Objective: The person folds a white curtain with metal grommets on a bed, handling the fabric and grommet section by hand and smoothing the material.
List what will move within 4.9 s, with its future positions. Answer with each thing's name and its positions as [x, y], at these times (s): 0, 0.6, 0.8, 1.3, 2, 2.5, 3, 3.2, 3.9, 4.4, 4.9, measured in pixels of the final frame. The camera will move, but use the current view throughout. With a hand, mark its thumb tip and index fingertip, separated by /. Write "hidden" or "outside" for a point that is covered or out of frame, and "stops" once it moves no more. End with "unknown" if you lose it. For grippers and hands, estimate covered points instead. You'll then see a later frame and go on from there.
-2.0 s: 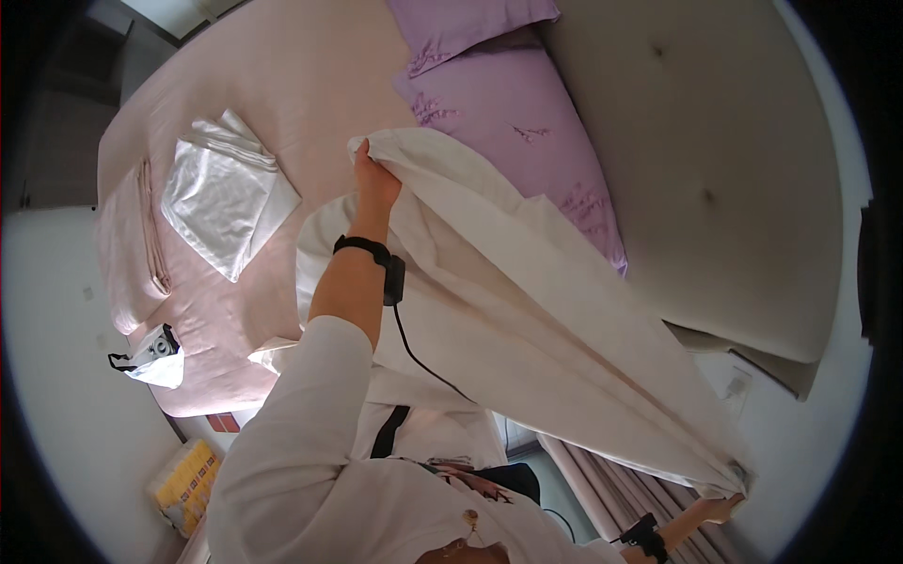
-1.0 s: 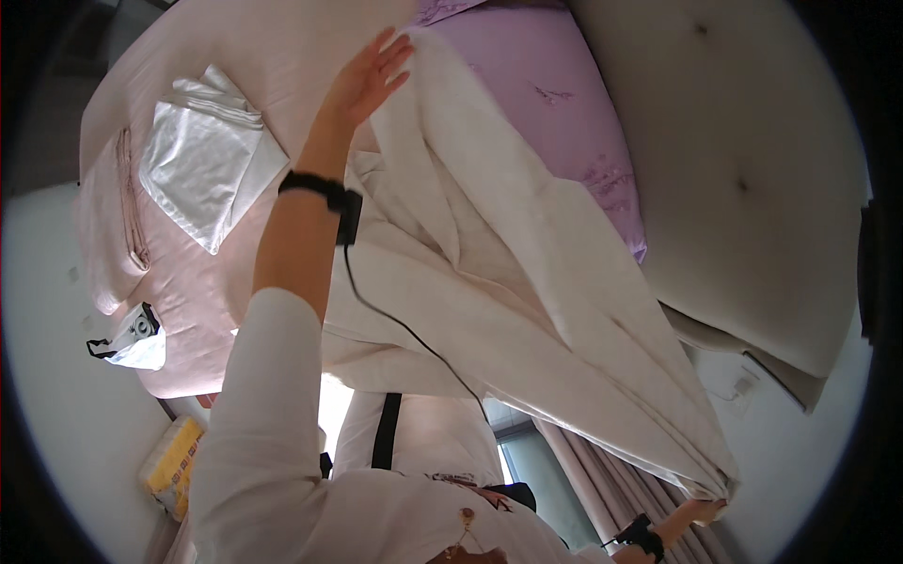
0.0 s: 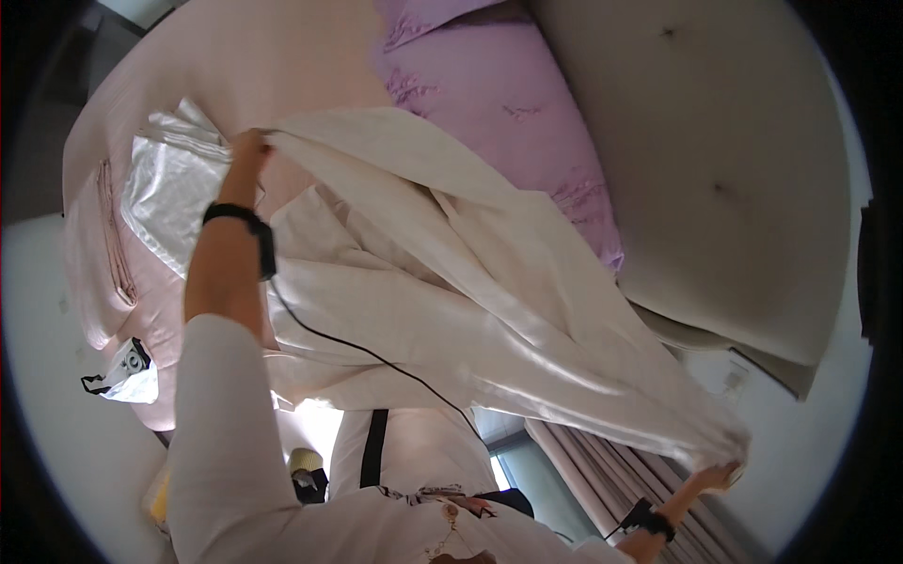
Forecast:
white curtain with metal grommets: [473, 289] hidden hidden outside [496, 495] [420, 546] [353, 449] [273, 524] [270, 532] [242, 448] [185, 512]

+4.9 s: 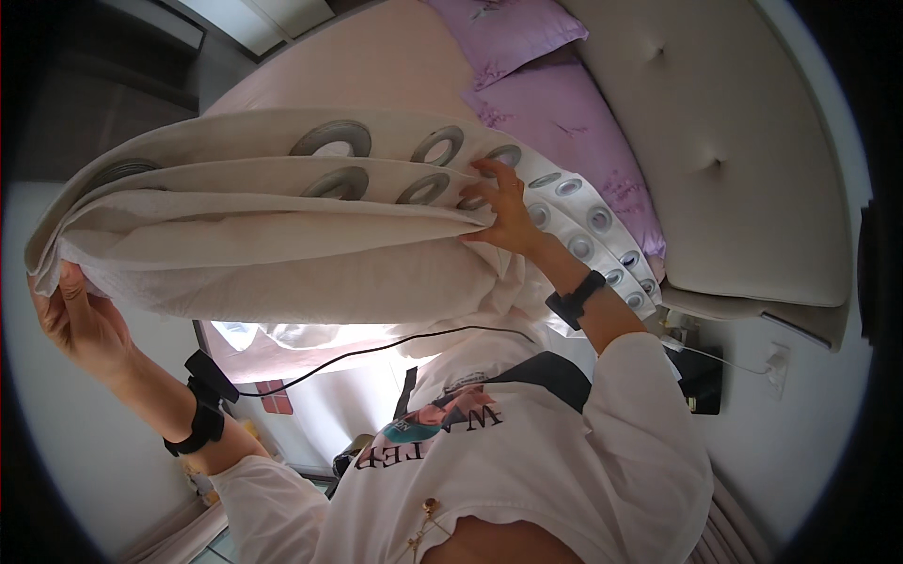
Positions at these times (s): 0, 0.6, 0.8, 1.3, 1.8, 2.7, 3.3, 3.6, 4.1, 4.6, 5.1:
white curtain with metal grommets: [346, 233] [329, 247] [318, 246] [306, 242] [311, 242] [309, 253] [296, 263] [303, 265] [330, 261] [264, 258] [380, 308]
left hand: [66, 269]/[58, 242] [49, 272]/[46, 249] [44, 251]/[44, 225] [81, 132]/[84, 131] [110, 108]/[110, 103] [25, 263]/[27, 242] unknown
right hand: [470, 227]/[473, 197] [512, 158]/[514, 149] [490, 173]/[486, 156] [440, 272]/[438, 245] [396, 271]/[431, 219] [490, 219]/[485, 206] [477, 233]/[485, 207] [495, 247]/[495, 239] [553, 174]/[562, 156] [428, 60]/[399, 20] [369, 295]/[355, 288]

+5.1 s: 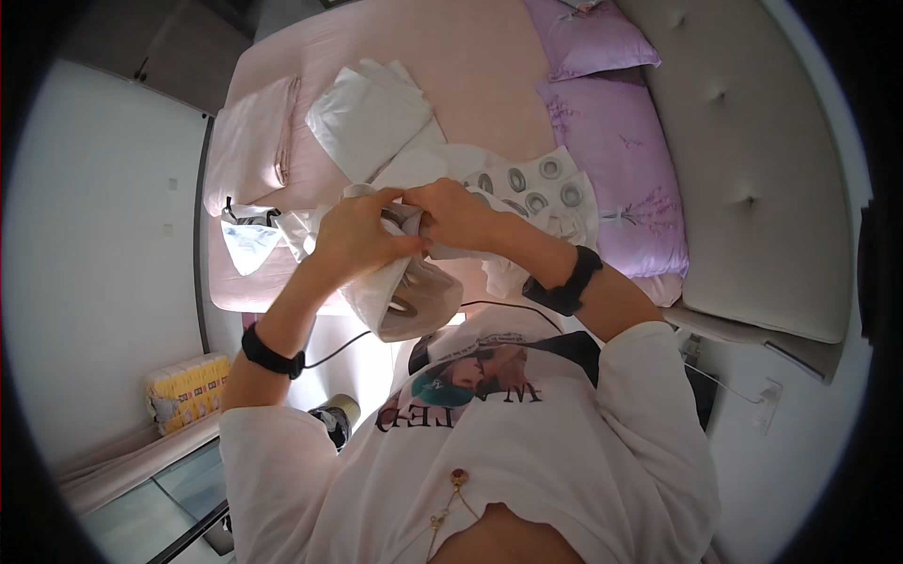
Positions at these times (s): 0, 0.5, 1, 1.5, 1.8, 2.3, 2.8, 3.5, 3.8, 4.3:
white curtain with metal grommets: [437, 233] [484, 210] [487, 212] [465, 199] [468, 201] [493, 198] [446, 227] [453, 223] [452, 231] [452, 237]
left hand: [420, 246]/[405, 192] [403, 240]/[407, 218] [413, 223]/[413, 210] [384, 189]/[383, 180] [359, 190]/[363, 181] [313, 209]/[317, 198] [265, 286]/[265, 281] [263, 285]/[262, 281] [259, 301]/[258, 298] [261, 303]/[258, 303]
right hand: [426, 219]/[413, 208] [419, 233]/[412, 206] [433, 226]/[427, 196] [522, 211]/[526, 194] [553, 220]/[558, 212] [678, 222]/[679, 214] [565, 232]/[566, 221] [616, 256]/[619, 240] [579, 214]/[583, 198] [554, 210]/[565, 207]

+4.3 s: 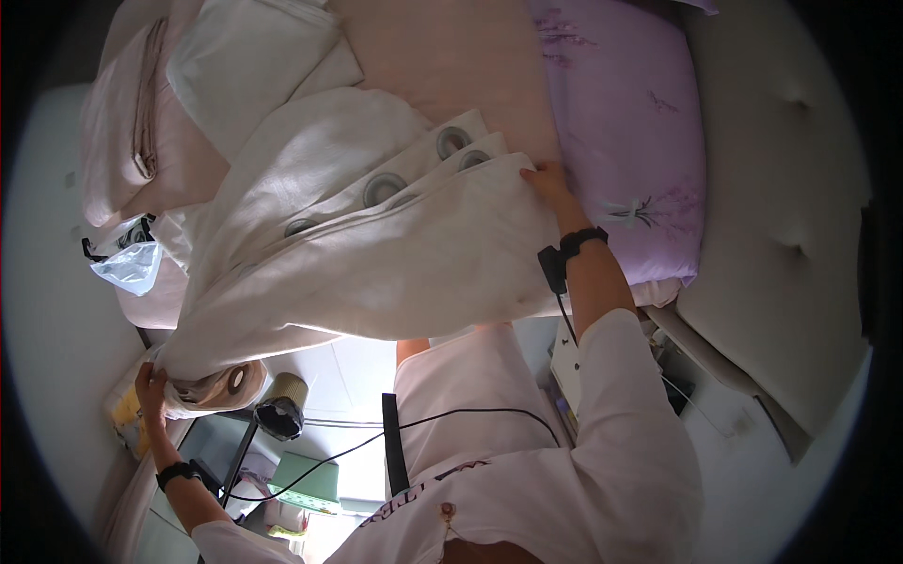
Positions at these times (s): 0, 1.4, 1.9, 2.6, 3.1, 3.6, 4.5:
white curtain with metal grommets: [374, 240] [341, 228] [279, 156] hidden [537, 406] [383, 221] hidden
left hand: [161, 378]/[159, 376] [171, 381]/[168, 379] [42, 358]/[43, 360] unknown
right hand: [521, 173]/[534, 165] [465, 138]/[467, 124] unknown

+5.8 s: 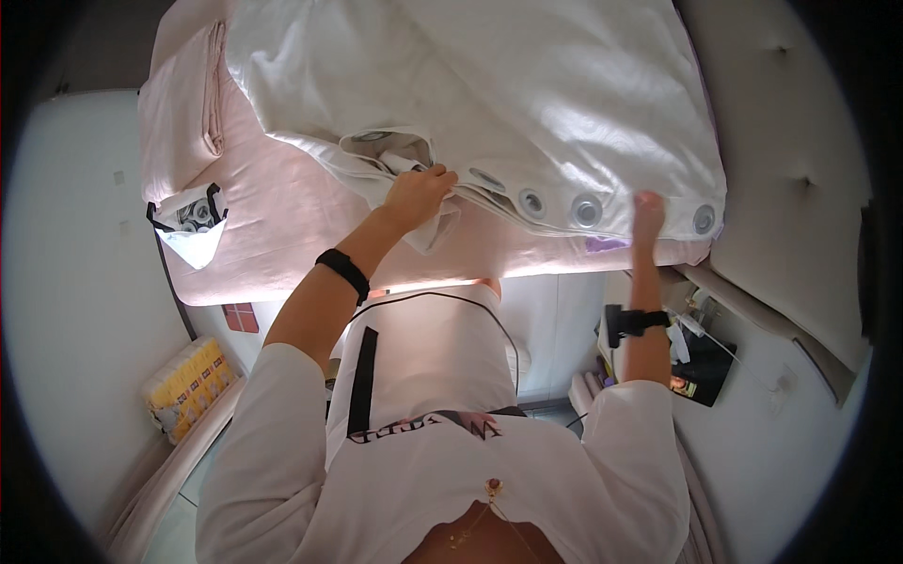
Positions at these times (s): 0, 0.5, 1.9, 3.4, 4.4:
white curtain with metal grommets: [494, 106] [436, 129] [383, 175] [155, 227] [123, 191]
left hand: [439, 193]/[443, 186] [406, 234]/[411, 221] [301, 271]/[306, 264] [172, 282]/[188, 278] [158, 119]/[170, 116]
right hand: [625, 193]/[629, 192] [481, 203]/[486, 199] [322, 277]/[322, 271] [204, 366]/[210, 360] [136, 406]/[137, 390]

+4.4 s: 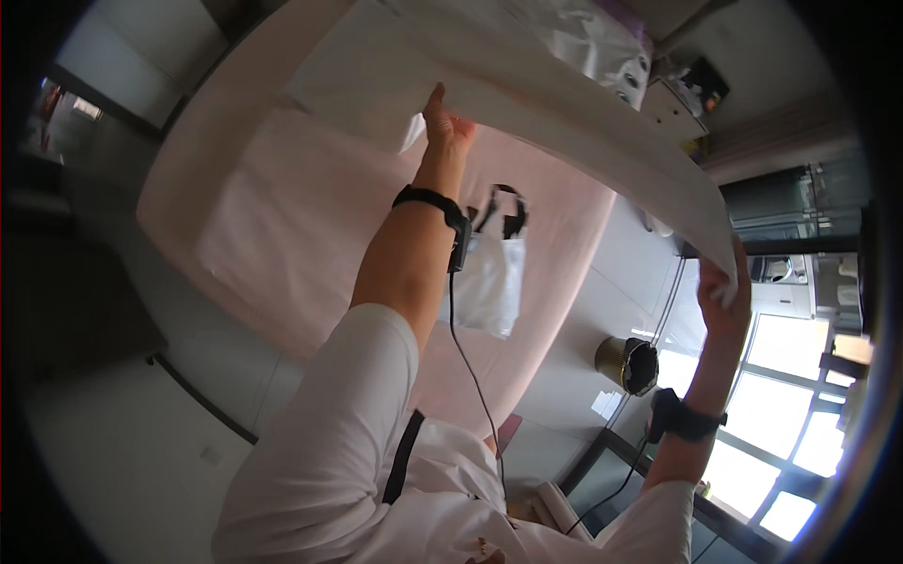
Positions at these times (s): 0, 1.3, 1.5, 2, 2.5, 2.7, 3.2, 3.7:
white curtain with metal grommets: [522, 92] [467, 39] [426, 123] [434, 116] [406, 152] [418, 177] [409, 149] [475, 196]
left hand: [440, 82]/[455, 77] outside [303, 168]/[299, 137] [302, 123]/[309, 122] [235, 203]/[234, 195] [282, 215]/[287, 211] [269, 119]/[270, 102] [334, 210]/[342, 179]
right hand: [737, 246]/[722, 232] [712, 295]/[718, 270] [699, 356]/[704, 337] [679, 336]/[677, 330] [690, 372]/[681, 368] [671, 380]/[676, 368] [671, 373]/[679, 359] [649, 356]/[642, 359]

